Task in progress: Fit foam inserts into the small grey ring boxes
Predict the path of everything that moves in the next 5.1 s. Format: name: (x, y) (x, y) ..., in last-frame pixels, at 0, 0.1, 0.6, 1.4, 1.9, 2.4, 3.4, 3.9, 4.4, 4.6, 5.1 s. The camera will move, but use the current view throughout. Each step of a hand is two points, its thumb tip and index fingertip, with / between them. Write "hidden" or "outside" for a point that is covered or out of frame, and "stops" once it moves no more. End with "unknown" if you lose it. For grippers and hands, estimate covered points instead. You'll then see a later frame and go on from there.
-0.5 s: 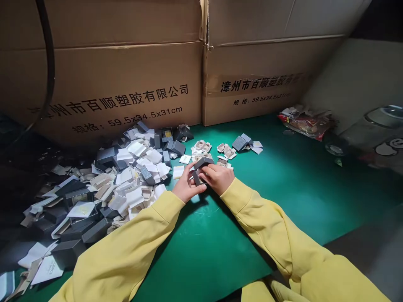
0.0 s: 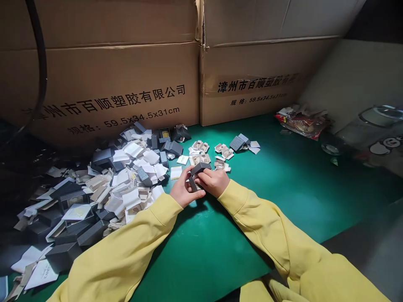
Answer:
small grey ring box: (197, 175) (197, 175) (196, 173) (196, 174) (187, 171) (176, 167) (167, 164) (170, 165) (172, 165) stops
left hand: (206, 193)/(197, 168) (206, 193)/(197, 168) (206, 190)/(195, 167) (205, 190)/(196, 167) (192, 181)/(183, 163) (176, 173)/(170, 161) (159, 167)/(169, 161) (160, 167)/(172, 160) (160, 165)/(175, 161) stops
right hand: (196, 177)/(200, 179) (196, 177)/(201, 179) (195, 176)/(198, 177) (193, 177)/(199, 176) (204, 173)/(202, 175) (200, 173)/(209, 185) (194, 169)/(191, 166) (193, 171)/(187, 168) (189, 176)/(186, 170) (189, 175)/(187, 171) (193, 172)/(189, 166)

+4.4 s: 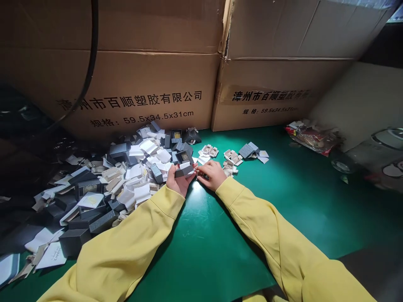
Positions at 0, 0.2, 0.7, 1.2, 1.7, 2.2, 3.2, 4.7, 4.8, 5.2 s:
small grey ring box: (184, 164) (185, 164) (185, 165) (189, 167) (192, 167) (190, 167) (181, 164) (186, 165) (182, 164) (178, 162)
white and beige foam insert: (198, 170) (198, 170) (199, 169) (205, 168) (207, 164) (206, 165) (199, 174) (198, 168) (198, 168) hidden
left hand: (174, 163)/(187, 161) (174, 163)/(188, 161) (174, 163)/(187, 163) (180, 164)/(193, 164) (181, 164)/(199, 167) (182, 164)/(199, 165) (172, 163)/(186, 166) (186, 169)/(184, 158) (179, 167)/(182, 158) (167, 164)/(177, 160)
right hand: (198, 177)/(196, 171) (198, 176)/(196, 172) (202, 173)/(199, 167) (209, 171)/(206, 172) (212, 169)/(208, 169) (210, 169)/(207, 171) (204, 179)/(202, 178) (209, 177)/(210, 175) (208, 178)/(208, 177) (192, 178)/(190, 173)

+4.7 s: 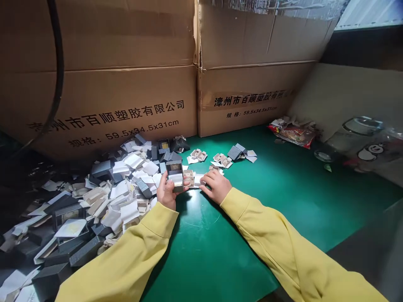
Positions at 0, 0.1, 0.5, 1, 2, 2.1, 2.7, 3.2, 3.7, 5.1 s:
small grey ring box: (175, 175) (170, 175) (166, 174) (166, 175) (190, 183) (190, 183) (192, 182) (192, 179) (198, 185) (201, 194)
white square foam insert: hidden hidden (185, 169) (184, 167) (208, 169) (208, 170) (210, 175) (206, 173) (198, 181) hidden
left hand: (175, 180)/(173, 169) (167, 178)/(170, 169) (154, 178)/(166, 171) (155, 176)/(167, 171) (189, 183)/(187, 175) (190, 183)/(188, 175) (191, 185)/(189, 174) (198, 192)/(189, 169) (203, 198)/(194, 174) (197, 192)/(195, 186)
right hand: (201, 184)/(202, 183) (200, 186)/(200, 184) (183, 188)/(181, 183) (184, 171)/(183, 165) (206, 174)/(212, 160) (207, 175)/(213, 161) (213, 172)/(212, 168) (211, 173)/(211, 170) (208, 178)/(204, 178) (205, 183)/(201, 178)

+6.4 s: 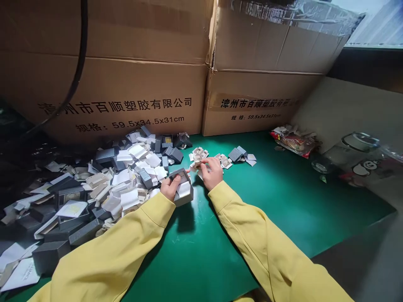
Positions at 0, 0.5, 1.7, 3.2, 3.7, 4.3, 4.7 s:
small grey ring box: (181, 187) (178, 187) (179, 187) (185, 189) (182, 187) (183, 189) (188, 194)
white and beige foam insert: (195, 167) (194, 176) (195, 177) (197, 174) (196, 175) (196, 176) (200, 178)
left hand: (180, 175)/(187, 172) (179, 174)/(189, 177) (180, 176)/(190, 178) (185, 177)/(193, 174) (184, 175)/(192, 175) (185, 176)/(193, 177) (190, 181)/(197, 180)
right hand: (202, 164)/(199, 164) (196, 170)/(195, 168) (196, 178)/(200, 175) (198, 180)/(198, 170) (199, 180)/(197, 169) (200, 183)/(196, 169) (200, 184)/(196, 172)

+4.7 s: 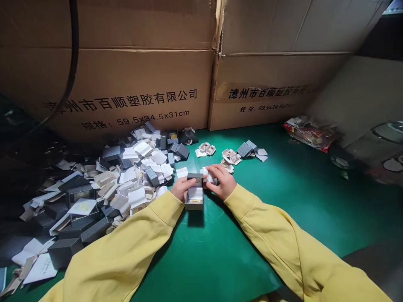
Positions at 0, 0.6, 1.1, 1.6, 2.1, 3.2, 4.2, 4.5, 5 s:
small grey ring box: (195, 191) (193, 188) (194, 186) (192, 181) (199, 179) stops
left hand: (197, 179)/(204, 177) (196, 177)/(200, 173) (200, 179)/(198, 170) (193, 175)/(192, 164) (200, 184)/(197, 161) (206, 187)/(201, 166) stops
right hand: (207, 181)/(203, 169) (209, 182)/(206, 171) (208, 178)/(208, 166) (209, 178)/(209, 163) (211, 179)/(212, 163) (208, 190)/(205, 175) (207, 193)/(202, 177) (210, 188)/(206, 184) (209, 190)/(209, 190)

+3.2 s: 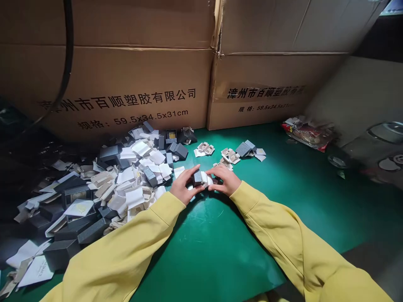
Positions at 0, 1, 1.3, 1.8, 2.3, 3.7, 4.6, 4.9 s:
white and beige foam insert: (206, 179) (204, 179) (204, 179) (206, 181) (208, 181) (207, 185) stops
right hand: (206, 190)/(204, 175) (206, 193)/(201, 177) (209, 188)/(205, 184) (208, 190)/(208, 190) (203, 188)/(202, 178) (204, 191)/(203, 189) stops

